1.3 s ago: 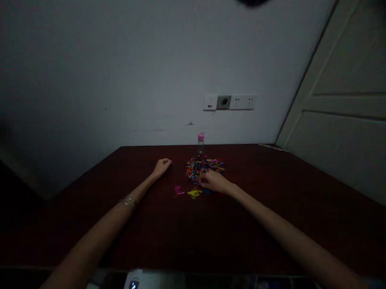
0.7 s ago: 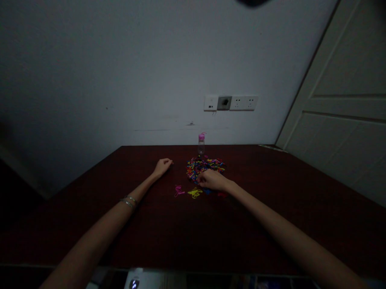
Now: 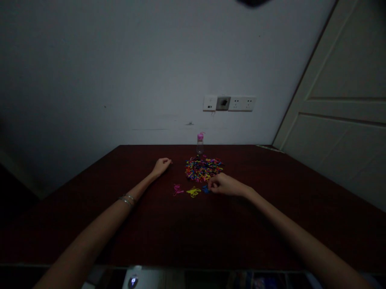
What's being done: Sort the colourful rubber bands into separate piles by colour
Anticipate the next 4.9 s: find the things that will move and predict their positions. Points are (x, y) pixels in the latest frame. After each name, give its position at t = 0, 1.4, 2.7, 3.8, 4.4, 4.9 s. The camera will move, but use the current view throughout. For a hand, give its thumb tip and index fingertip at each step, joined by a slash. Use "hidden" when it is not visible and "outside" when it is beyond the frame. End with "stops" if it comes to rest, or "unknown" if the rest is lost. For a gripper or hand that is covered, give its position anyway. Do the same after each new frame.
blue rubber band: hidden hidden (185, 162) (207, 187) hidden hidden
left hand: (171, 161)/(172, 164) (185, 162)/(186, 162) (184, 162)/(186, 162) (205, 185)/(207, 186) (197, 158)/(196, 159) (175, 153)/(174, 155)
right hand: (213, 190)/(211, 191) (232, 174)/(229, 174) (232, 175)/(229, 176) (232, 176)/(229, 177) (230, 176)/(228, 177) (223, 181)/(222, 178)

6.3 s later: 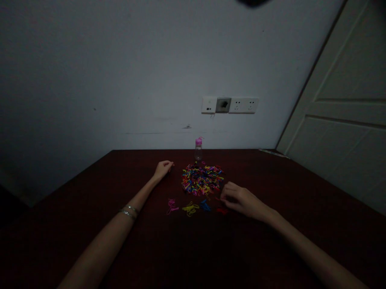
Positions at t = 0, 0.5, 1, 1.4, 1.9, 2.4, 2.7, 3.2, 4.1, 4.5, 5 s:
red rubber band: hidden hidden hidden (181, 176) (179, 170) (215, 199) (221, 211) hidden hidden hidden hidden
black rubber band: hidden hidden hidden hidden hidden hidden hidden hidden hidden (223, 182) (231, 192)
left hand: (173, 162)/(174, 166) (177, 171)/(179, 171) (180, 176)/(182, 175) (180, 177)/(181, 177) (177, 169)/(178, 170) (211, 199)/(214, 201) (218, 214)/(221, 212) (176, 161)/(177, 163) (171, 163)/(172, 165) stops
right hand: (226, 201)/(224, 203) (231, 197)/(227, 197) (235, 191)/(231, 191) (235, 191)/(231, 191) (235, 191)/(231, 190) (235, 190)/(231, 190) (235, 190)/(231, 189) (233, 188)/(229, 186) (224, 183)/(224, 184) (226, 183)/(225, 184) (234, 191)/(233, 192)

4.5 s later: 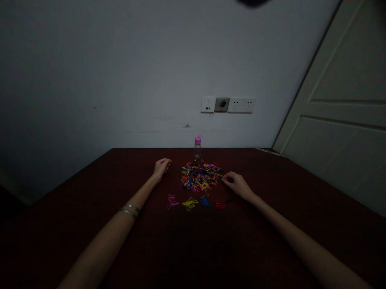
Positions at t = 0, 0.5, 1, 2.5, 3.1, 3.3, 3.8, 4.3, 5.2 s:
black rubber band: (221, 180) (229, 189) hidden hidden hidden hidden hidden hidden hidden
blue rubber band: hidden hidden hidden hidden hidden hidden hidden (222, 178) (208, 194)
left hand: (170, 161)/(171, 163) (171, 161)/(172, 163) (176, 167)/(177, 166) (202, 187)/(205, 189) (198, 181)/(200, 183) (182, 164)/(183, 168) (172, 162)/(173, 165) (172, 162)/(173, 165) (175, 166)/(175, 167)
right hand: (224, 180)/(223, 181) (231, 188)/(230, 189) (233, 183)/(233, 186) (233, 182)/(232, 184) (233, 181)/(232, 183) (231, 179)/(230, 177) (224, 182)/(219, 174) (225, 181)/(219, 172) (214, 197)/(209, 194)

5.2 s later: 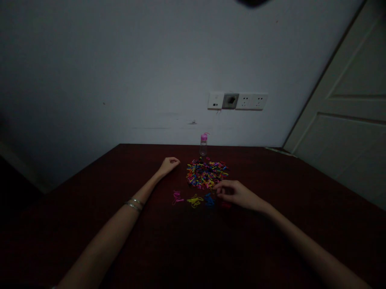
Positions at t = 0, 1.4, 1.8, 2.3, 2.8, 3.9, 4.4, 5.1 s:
yellow rubber band: hidden (191, 177) (195, 196) hidden hidden hidden hidden hidden
left hand: (180, 162)/(180, 164) (188, 176)/(190, 177) (193, 192)/(195, 190) (184, 166)/(184, 168) (180, 165)/(180, 166) (187, 170)/(187, 169) stops
right hand: (220, 196)/(214, 192) (231, 183)/(226, 181) (231, 184)/(226, 182) (225, 186)/(224, 185) (227, 183)/(226, 185) (234, 187)/(231, 188) stops

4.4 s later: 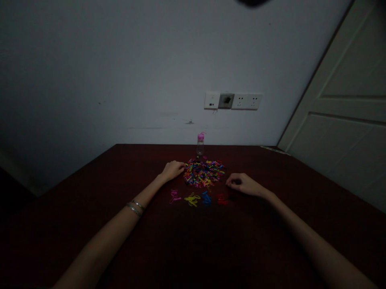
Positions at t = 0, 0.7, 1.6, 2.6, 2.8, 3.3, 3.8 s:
blue rubber band: hidden (185, 166) (181, 170) (206, 194) hidden hidden hidden
left hand: (185, 168)/(186, 168) (184, 167)/(184, 167) (176, 170)/(178, 172) (205, 191)/(207, 191) (197, 174)/(197, 174) (179, 163)/(179, 165) (179, 163)/(179, 166)

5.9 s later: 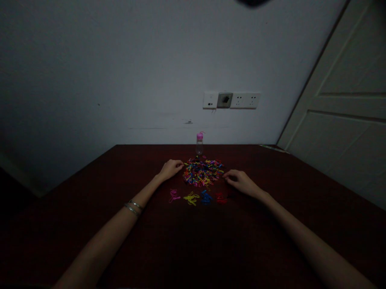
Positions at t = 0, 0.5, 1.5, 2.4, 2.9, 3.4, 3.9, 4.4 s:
red rubber band: (184, 165) (183, 161) (183, 162) (196, 162) (200, 163) (223, 194) (220, 195) (220, 195)
left hand: (183, 166)/(184, 166) (184, 158)/(183, 159) (182, 159)/(182, 160) (194, 160)/(195, 161) (198, 162)/(199, 164) (223, 193)/(224, 194) (212, 177)/(212, 180) (175, 157)/(176, 160)
right hand: (228, 179)/(223, 179) (227, 179)/(223, 179) (227, 179)/(223, 179) (199, 167)/(195, 166) (213, 165)/(208, 157) (230, 162)/(227, 157) (226, 164)/(223, 160) (225, 172)/(223, 169)

